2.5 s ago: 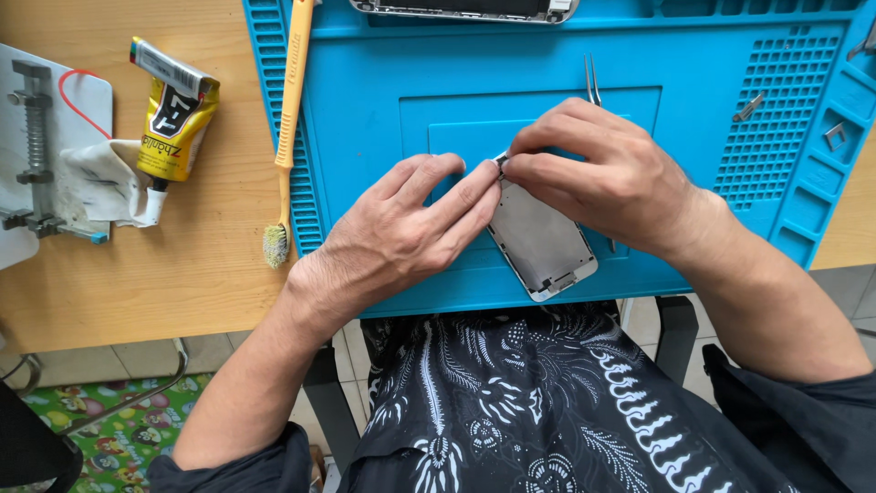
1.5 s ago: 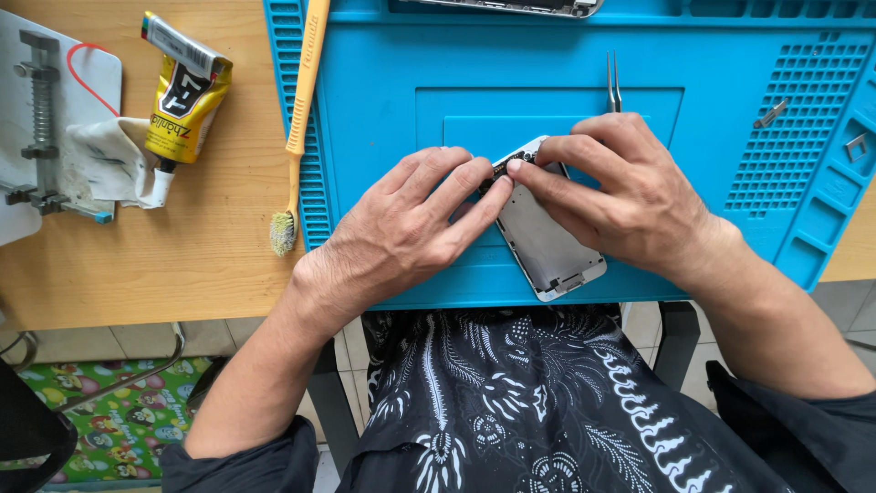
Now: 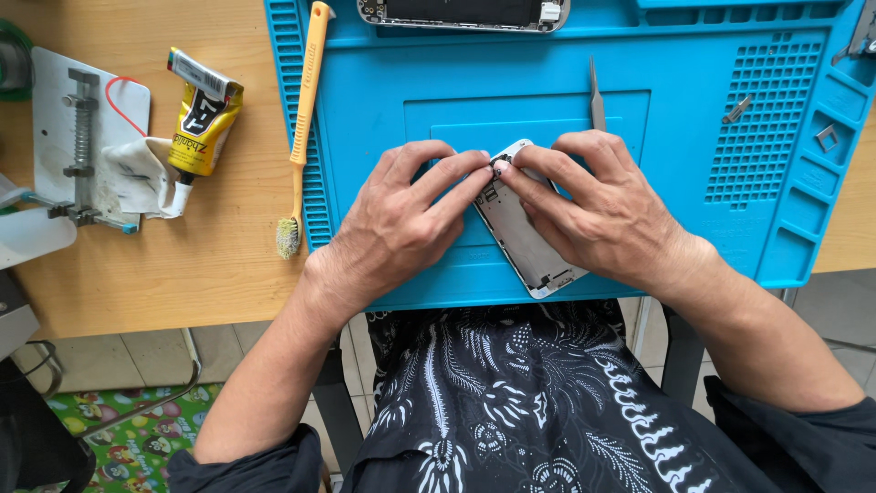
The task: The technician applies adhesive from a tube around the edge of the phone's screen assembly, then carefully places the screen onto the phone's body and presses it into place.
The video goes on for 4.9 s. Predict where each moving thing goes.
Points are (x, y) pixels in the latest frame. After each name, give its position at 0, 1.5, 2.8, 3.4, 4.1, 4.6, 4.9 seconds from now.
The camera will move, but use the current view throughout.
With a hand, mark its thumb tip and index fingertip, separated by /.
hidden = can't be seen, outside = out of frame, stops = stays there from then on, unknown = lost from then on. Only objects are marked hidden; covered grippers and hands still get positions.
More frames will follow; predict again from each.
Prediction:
left hand: (451, 191)/(487, 169) (501, 149)/(493, 142) (465, 173)/(489, 161) (473, 175)/(491, 160) stops
right hand: (520, 187)/(502, 168) (501, 212)/(493, 188) (525, 187)/(495, 165) (541, 168)/(520, 146) (512, 154)/(506, 147) (550, 177)/(539, 161) (525, 176)/(508, 164)

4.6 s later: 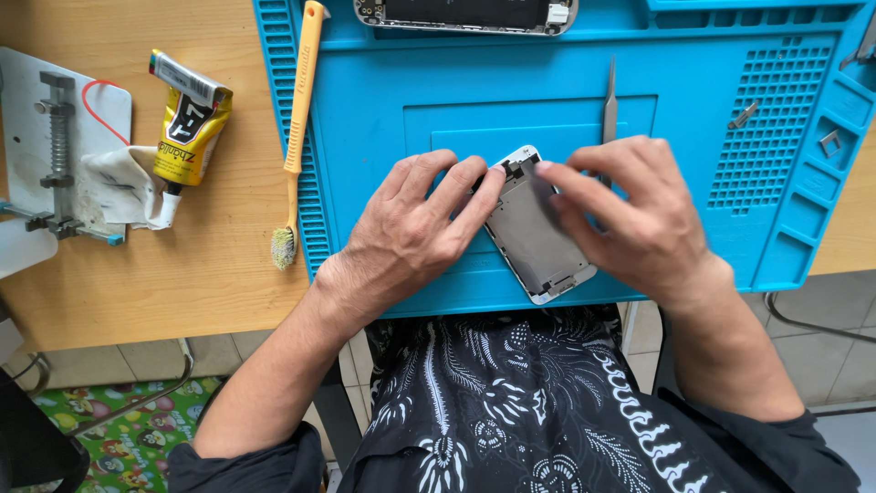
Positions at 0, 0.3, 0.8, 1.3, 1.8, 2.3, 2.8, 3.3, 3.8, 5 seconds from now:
white phone screen assembly: (535, 226) (527, 229) (530, 228) (538, 231) (537, 233) (545, 233) (550, 233) (555, 230) (541, 234) (532, 235)
small metal bracket: (743, 116) (743, 116) (743, 116) (743, 116) (743, 116) (743, 116) (743, 116) (735, 120) (511, 162) hidden
left hand: (477, 185)/(498, 169) (478, 186)/(496, 167) (471, 183)/(495, 167) (477, 183)/(499, 170) (483, 187)/(502, 170) (475, 185)/(503, 172) (484, 188)/(510, 172) (486, 184)/(513, 173) (472, 193)/(499, 167) (469, 231)/(490, 173)
right hand: (554, 183)/(543, 169) (528, 183)/(512, 171) (533, 179)/(514, 161) (583, 175)/(553, 160) (535, 185)/(516, 172) (692, 107)/(686, 72) outside (735, 116)/(736, 105) (524, 157)/(517, 156) (502, 165)/(499, 161)

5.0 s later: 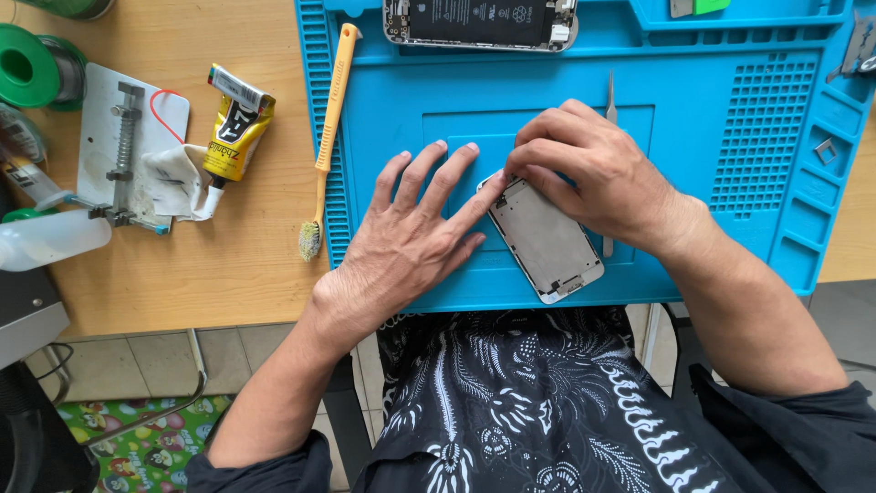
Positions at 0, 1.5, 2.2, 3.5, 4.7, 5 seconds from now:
white phone screen assembly: (542, 233) (548, 225) (549, 235) (567, 283) (505, 193) (504, 189)
metal tweezers: (610, 118) (610, 118) (650, 154) (629, 167) stops
left hand: (483, 230)/(503, 174) (523, 169)/(512, 173) (529, 199)/(530, 188) (581, 276)/(576, 222) (493, 230)/(560, 173) (485, 221)/(566, 176)
right hand: (514, 168)/(511, 165) (533, 269)/(559, 196) (530, 277)/(590, 205) (595, 275)/(597, 249) (683, 182)/(685, 153) (872, 128)/(875, 111)

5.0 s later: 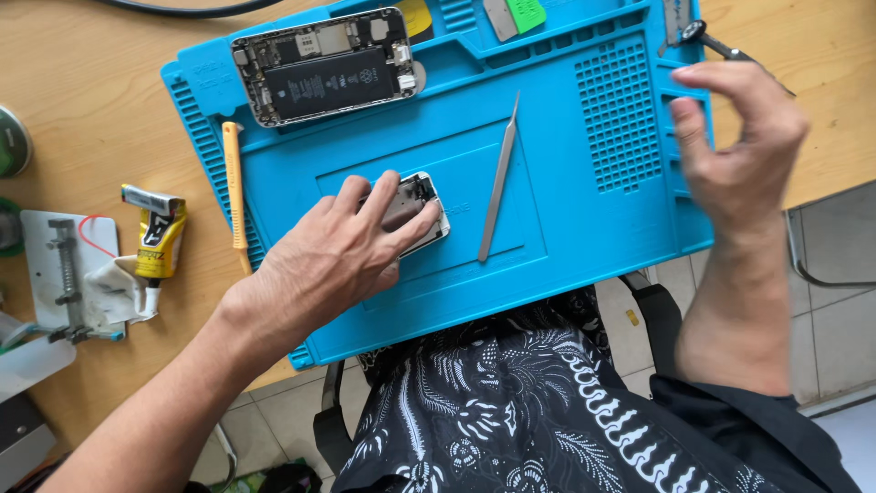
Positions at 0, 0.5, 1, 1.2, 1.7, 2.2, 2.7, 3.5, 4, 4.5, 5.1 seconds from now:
white phone screen assembly: (387, 223) (372, 216) (383, 217) (384, 211) (380, 208) (360, 220) stops
precision screwdriver: (732, 53) (740, 51) (765, 89) (773, 36) (739, 8) (527, 182) (510, 182) (508, 295) (514, 302) (539, 289) (642, 125)
left hand: (384, 255)/(435, 199) (385, 252)/(426, 198) (399, 220)/(434, 200) (420, 217)/(435, 197) (400, 221)/(439, 193) (430, 208)/(420, 207) (444, 219)/(428, 204) (434, 216)/(425, 208) (433, 212)/(425, 207) (429, 210)/(426, 205) (426, 209)/(427, 197)
right hand: (678, 92)/(680, 75) (752, 61)/(750, 38) (798, 78)/(770, 66) (720, 58)/(845, 16) (689, 13)/outside (502, 204)/(579, 139) (479, 205)/(551, 152) (461, 264)/(454, 242) (471, 265)/(481, 249) (496, 256)/(481, 234) (586, 119)/(631, 73)

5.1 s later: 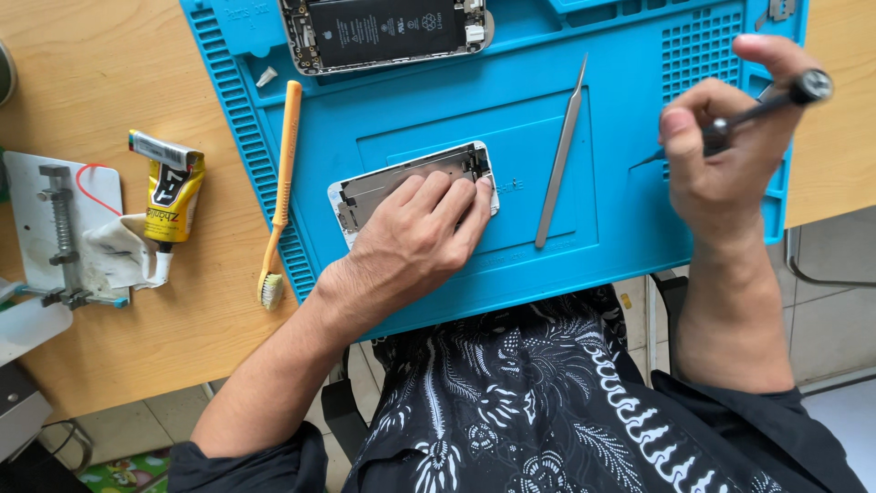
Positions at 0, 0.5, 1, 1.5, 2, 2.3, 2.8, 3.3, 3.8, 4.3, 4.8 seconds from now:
precision screwdriver: (739, 120) (722, 84) (618, 117) (632, 124) (591, 163) (594, 162) (591, 163) (605, 183) (575, 195) (545, 226) (525, 222)
right hand: (675, 107)/(741, 60) (691, 107)/(763, 30) (601, 122)/(709, 53) (616, 128)/(738, 58) (574, 177)/(679, 115) (574, 174)/(679, 115) (573, 176)/(680, 118) (587, 197)/(691, 163) (559, 204)/(644, 190) (529, 231)/(588, 243) (505, 226)/(536, 237)

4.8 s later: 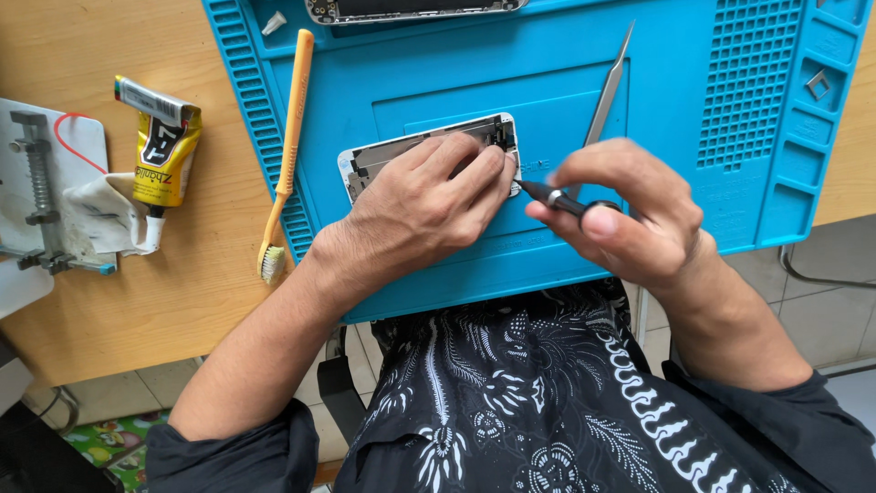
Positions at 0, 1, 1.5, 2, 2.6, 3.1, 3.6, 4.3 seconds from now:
precision screwdriver: (564, 203) (562, 202) (670, 141) (668, 153) (640, 163) (652, 161) (649, 161) (667, 161)
left hand: (499, 158)/(508, 152) (500, 157)/(506, 152) (517, 158)/(514, 154) (520, 155)/(517, 154) (512, 147)/(502, 168) (525, 165)/(505, 165) stops
right hand: (536, 206)/(582, 219) (542, 204)/(590, 219) (647, 155)/(784, 118) (643, 166)/(781, 137) (615, 177)/(742, 150) (631, 173)/(771, 149) (627, 168)/(773, 149) (636, 167)/(801, 167)

